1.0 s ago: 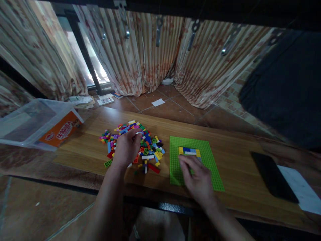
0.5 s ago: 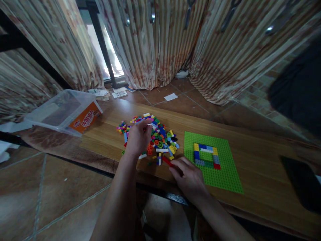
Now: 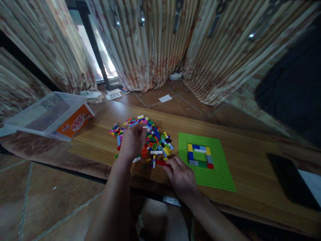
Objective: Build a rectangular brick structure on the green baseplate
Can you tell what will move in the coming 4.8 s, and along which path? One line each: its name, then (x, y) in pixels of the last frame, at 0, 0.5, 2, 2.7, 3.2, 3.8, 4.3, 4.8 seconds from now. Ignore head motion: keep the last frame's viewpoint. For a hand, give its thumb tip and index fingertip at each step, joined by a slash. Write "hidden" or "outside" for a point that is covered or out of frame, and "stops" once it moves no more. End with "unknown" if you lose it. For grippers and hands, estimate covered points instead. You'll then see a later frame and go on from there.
long white brick: (156, 153) (156, 153) (181, 148) (200, 152) (209, 154) (200, 152) (195, 150) (197, 150)
left hand: (147, 129)/(148, 125) (142, 130)/(143, 129) (178, 145)/(182, 143) (201, 148)/(199, 155) (192, 150)/(194, 152) (190, 153)/(194, 156) stops
right hand: (166, 165)/(165, 167) (165, 164)/(165, 166) (187, 151)/(182, 149) (204, 155)/(200, 153) (210, 154)/(209, 154) (201, 152)/(201, 150) (195, 152)/(195, 150) (199, 151)/(199, 149)

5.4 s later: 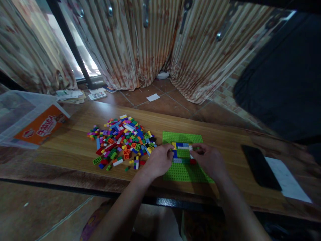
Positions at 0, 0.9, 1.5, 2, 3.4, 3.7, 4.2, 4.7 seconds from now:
long white brick: (191, 150) (190, 150) (182, 149) stops
left hand: (172, 153)/(176, 150) (172, 153)/(176, 151) (173, 153)/(176, 149) (172, 152)/(175, 148) (182, 162)/(182, 148) (179, 162)/(180, 145) (148, 133)/(147, 125) (141, 130)/(141, 124)
right hand: (191, 151)/(190, 148) (191, 151)/(190, 148) (189, 151)/(182, 150) (198, 144)/(195, 144) (192, 145)/(188, 143) (191, 147)/(188, 146) (181, 146)/(177, 145) (155, 154)/(147, 144)

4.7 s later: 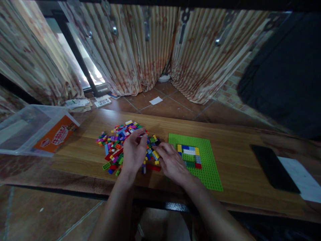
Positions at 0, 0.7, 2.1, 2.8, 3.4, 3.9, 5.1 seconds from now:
square yellow brick: (156, 155) (162, 152) (189, 157) (190, 158) (189, 156) (189, 157) hidden
left hand: (147, 135)/(146, 129) (150, 136)/(149, 132) (177, 156)/(181, 152) (177, 156)/(182, 153) (188, 167)/(191, 163) (188, 167)/(190, 162) (190, 165)/(192, 164)
right hand: (161, 158)/(153, 148) (163, 156)/(158, 148) (190, 161)/(188, 154) (197, 149)/(199, 144) (191, 153)/(197, 144) (190, 153)/(196, 144) (197, 147)/(197, 144)

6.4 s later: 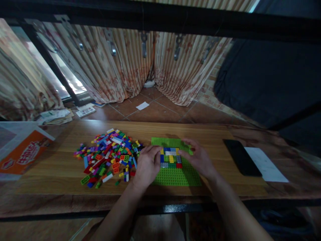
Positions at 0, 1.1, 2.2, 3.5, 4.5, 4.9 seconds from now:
small lime green brick: hidden hidden hidden (144, 153) (174, 158) (175, 158)
left hand: (159, 152)/(164, 150) (108, 139)/(110, 135) (96, 141)/(99, 138) (145, 154)/(148, 149) (160, 158)/(163, 159) (159, 159)/(163, 160)
right hand: (180, 152)/(181, 141) (167, 159)/(166, 149) (128, 165)/(123, 161) (147, 151)/(146, 148) (176, 160)/(173, 155) (176, 160)/(174, 154)

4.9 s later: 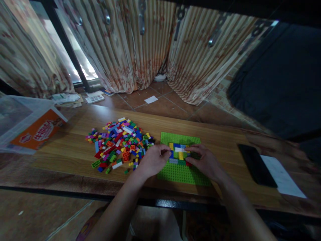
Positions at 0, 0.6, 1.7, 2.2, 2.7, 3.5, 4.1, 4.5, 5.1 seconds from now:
small yellow brick: hidden hidden hidden hidden (148, 147) (148, 147) (152, 151) (155, 153) (159, 157)
left hand: (171, 153)/(174, 155) (170, 153)/(174, 155) (169, 153)/(172, 153) (168, 152)/(171, 153) (137, 131)/(139, 128) (129, 128)/(129, 129) (130, 128)/(129, 129) (131, 130)/(130, 129) (133, 131)/(133, 129)
right hand: (186, 157)/(184, 151) (184, 151)/(189, 145) (188, 151)/(191, 145) (185, 155)/(190, 146) (183, 147)/(180, 147) (153, 152)/(150, 148) (151, 153)/(149, 152) (157, 154)/(153, 152) (161, 157)/(157, 157)

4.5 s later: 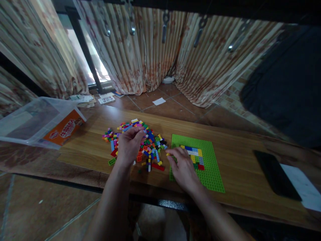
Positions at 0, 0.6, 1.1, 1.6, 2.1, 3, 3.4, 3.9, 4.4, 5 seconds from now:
small yellow brick: (168, 155) (171, 158) (162, 158) stops
small pale blue brick: (166, 147) (166, 147) (165, 147) (176, 151) (202, 161) (198, 162) (200, 160) (198, 162) (199, 159) hidden
right hand: (169, 156)/(165, 153) (173, 159)/(170, 158) (168, 150)/(164, 147) (178, 151)/(175, 148) (205, 161)/(203, 161) (199, 162)/(198, 163) (200, 160)/(201, 159) (198, 160)/(201, 162) (199, 157)/(202, 161) (190, 151)/(189, 155)

